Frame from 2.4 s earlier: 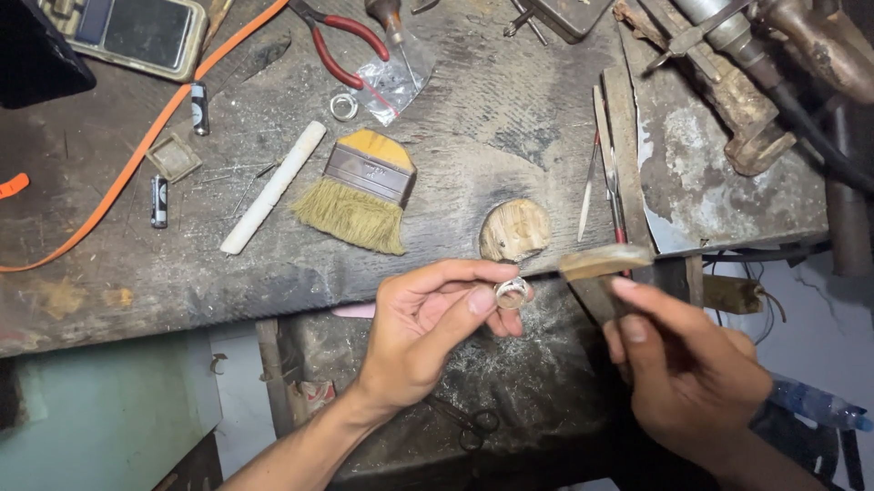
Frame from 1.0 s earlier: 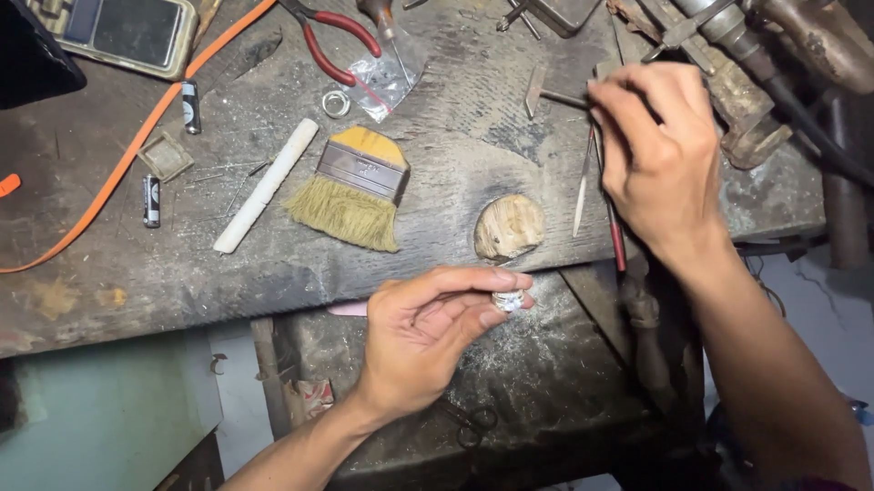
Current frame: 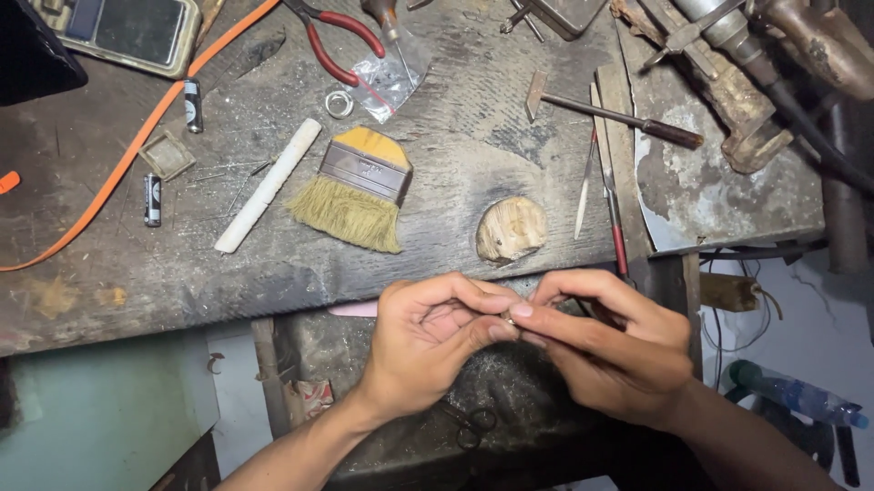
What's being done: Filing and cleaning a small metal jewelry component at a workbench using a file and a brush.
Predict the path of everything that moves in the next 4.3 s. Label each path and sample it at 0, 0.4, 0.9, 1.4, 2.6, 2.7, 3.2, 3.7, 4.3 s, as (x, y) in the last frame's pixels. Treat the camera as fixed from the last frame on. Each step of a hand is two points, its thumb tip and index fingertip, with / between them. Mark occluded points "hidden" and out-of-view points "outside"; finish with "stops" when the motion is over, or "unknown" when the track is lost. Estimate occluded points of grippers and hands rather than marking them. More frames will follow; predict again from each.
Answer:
small silver ring: (509, 318) (510, 314) (529, 329) (535, 339) (506, 287) (504, 286) (491, 282) (487, 285) (487, 274)
large flat file with wooden handle: (631, 218) (631, 218) (631, 218) (631, 218) (652, 247) (650, 236) (682, 199) (679, 190) (679, 190)
red-handled needle file: (609, 181) (609, 181) (609, 181) (609, 181) (609, 181) (609, 181) (609, 181) (604, 187) (596, 217)
left hand: (509, 332)/(502, 317) (510, 327)/(495, 321) (524, 336)/(518, 336) (532, 354)/(506, 343) (499, 298)/(490, 292) (494, 296)/(491, 287) (480, 294)/(475, 284) (490, 306)/(484, 270) (497, 296)/(482, 262)
right hand: (529, 317)/(520, 307) (529, 323)/(508, 298) (534, 339)/(544, 329) (550, 353)/(542, 322) (664, 301)/(684, 266) (664, 292)/(687, 254) (709, 235)/(732, 199) (610, 216)/(632, 182) (632, 265)/(617, 243)

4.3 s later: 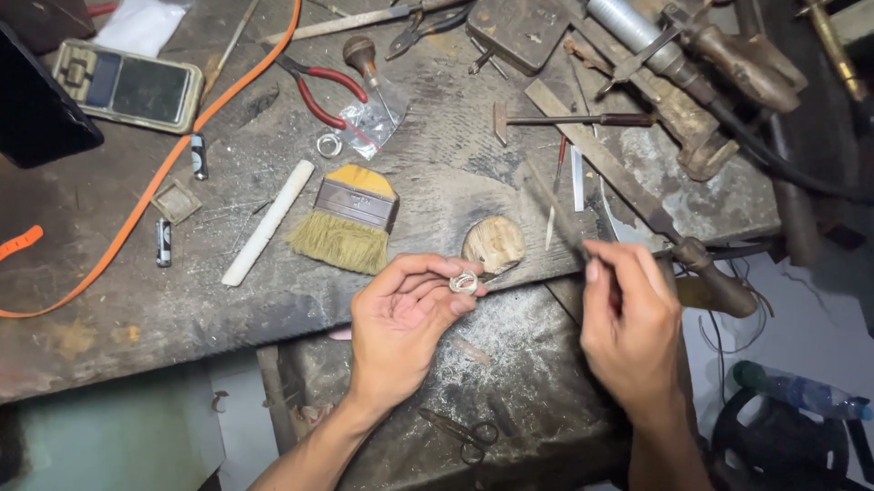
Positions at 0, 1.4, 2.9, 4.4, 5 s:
small silver ring: (464, 282) (468, 271) (473, 289) (471, 270) (472, 266)
red-handled needle file: (564, 225) (505, 295) (508, 306) stops
left hand: (475, 302)/(459, 272) (469, 281)/(470, 259) (495, 295)/(481, 275) (476, 287)/(453, 248) (478, 282)/(454, 242)
right hand: (597, 266)/(583, 247) (519, 318)/(518, 296) (520, 332)/(522, 303) stops

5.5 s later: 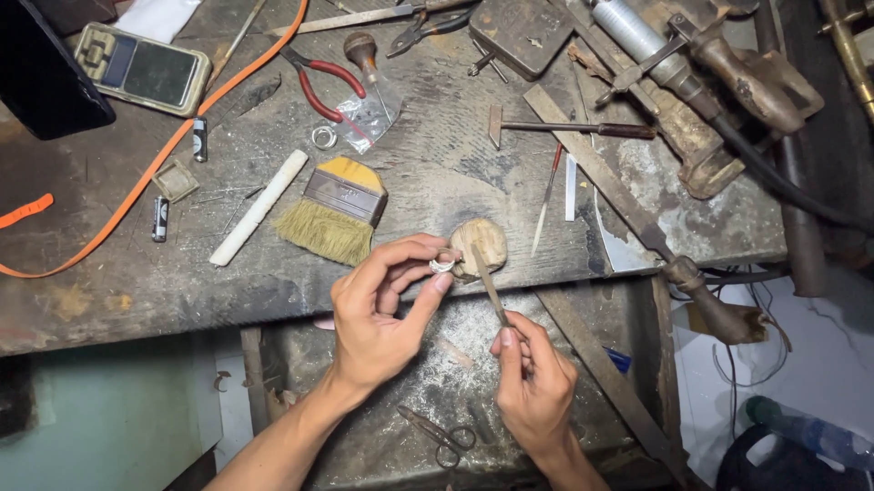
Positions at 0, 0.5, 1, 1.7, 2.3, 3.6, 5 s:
small silver ring: (441, 263) (452, 267) (460, 261) stops
red-handled needle file: (498, 308) (504, 309) (503, 309) (470, 277) (465, 315) (458, 315) (537, 223)
left hand: (447, 281)/(435, 252) (461, 284)/(446, 268) (470, 274)/(459, 264) (453, 267)/(460, 266) (452, 266)/(459, 265) (450, 265)/(458, 265) (461, 269)/(454, 262)
right hand: (504, 338)/(502, 318) (513, 340)/(507, 320) (511, 342)/(511, 311) (469, 330)/(469, 294) (460, 365)/(462, 328) (450, 363)/(447, 334) (551, 246)/(545, 231)

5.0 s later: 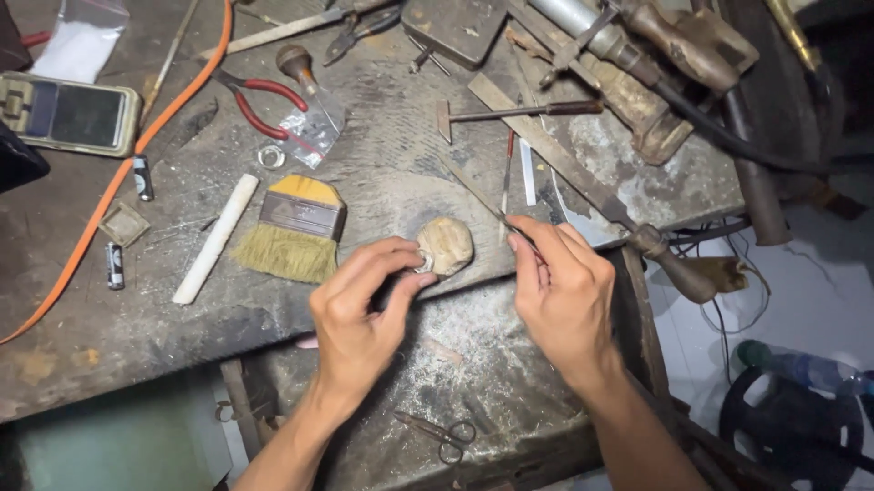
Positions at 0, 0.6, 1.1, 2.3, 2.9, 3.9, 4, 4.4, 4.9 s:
red-handled needle file: (497, 214) (464, 179) (443, 186) stops
slim flat metal file: (300, 26) (300, 26) (298, 24) (478, 329) (442, 299) (439, 289) (438, 339) (438, 316) (437, 342)
right hand: (513, 235)/(505, 221) (486, 206)/(471, 196) (338, 24)/(335, 23) (490, 385)/(493, 348) (445, 345)/(442, 310) (438, 336)/(437, 302) (435, 380)/(430, 353) (436, 360)/(436, 327) (433, 386)/(433, 355)

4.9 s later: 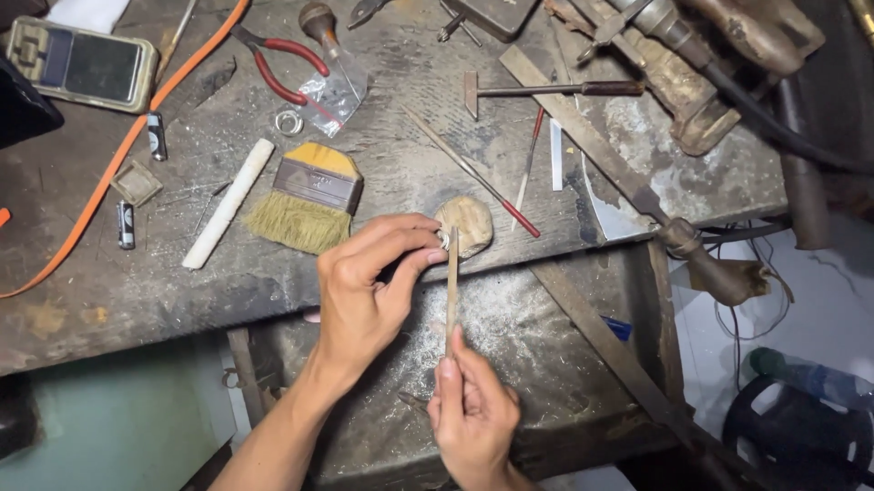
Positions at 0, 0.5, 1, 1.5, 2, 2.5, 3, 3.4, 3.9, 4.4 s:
small silver ring: (444, 237) (444, 241) (440, 244) (485, 202) (484, 200) (485, 206) (482, 203) (485, 200) (484, 195) (485, 193)
slim flat metal file: (451, 327) (460, 320) (509, 307) (544, 297) (546, 292) (513, 249) (525, 273) (533, 274) (541, 260) (534, 246)
left hand: (436, 246)/(440, 243) (435, 248)/(441, 246) (447, 258)/(436, 246) (477, 213)/(495, 192) (474, 212)/(498, 199) (474, 211)/(500, 205) (472, 210)/(499, 205) (473, 209)/(502, 191) stops
right hand: (443, 371)/(445, 341) (456, 360)/(461, 323) (501, 350)/(511, 314) (541, 322)/(555, 297) (552, 308)/(554, 292) (523, 272)/(519, 252) (529, 298)/(531, 278) (536, 304)/(542, 286) (548, 290)/(546, 270) (544, 277)/(542, 255)

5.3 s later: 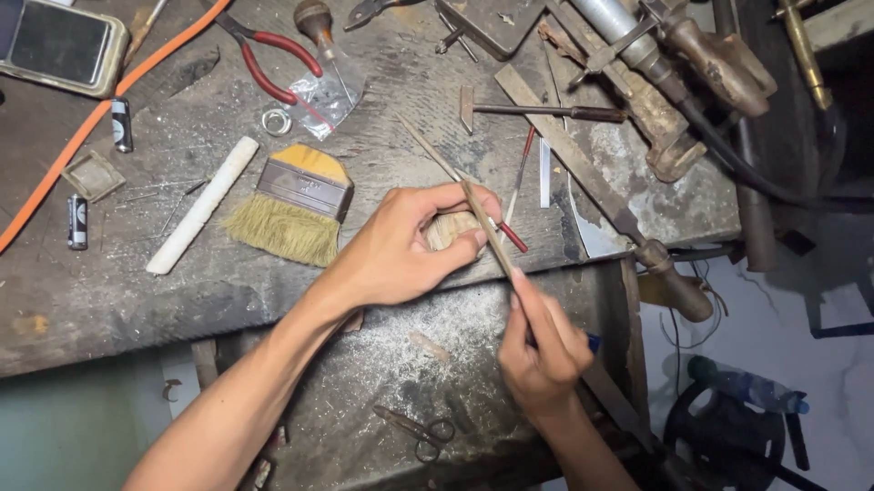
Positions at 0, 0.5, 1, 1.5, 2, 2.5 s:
slim flat metal file: (509, 270) (512, 280) (526, 304) (527, 306) (532, 315) (530, 320)
right hand: (515, 292)/(519, 273) (518, 300)/(521, 283) (532, 325)/(532, 308) (531, 326)/(535, 314) (536, 335)/(538, 323) (532, 338)/(537, 320)

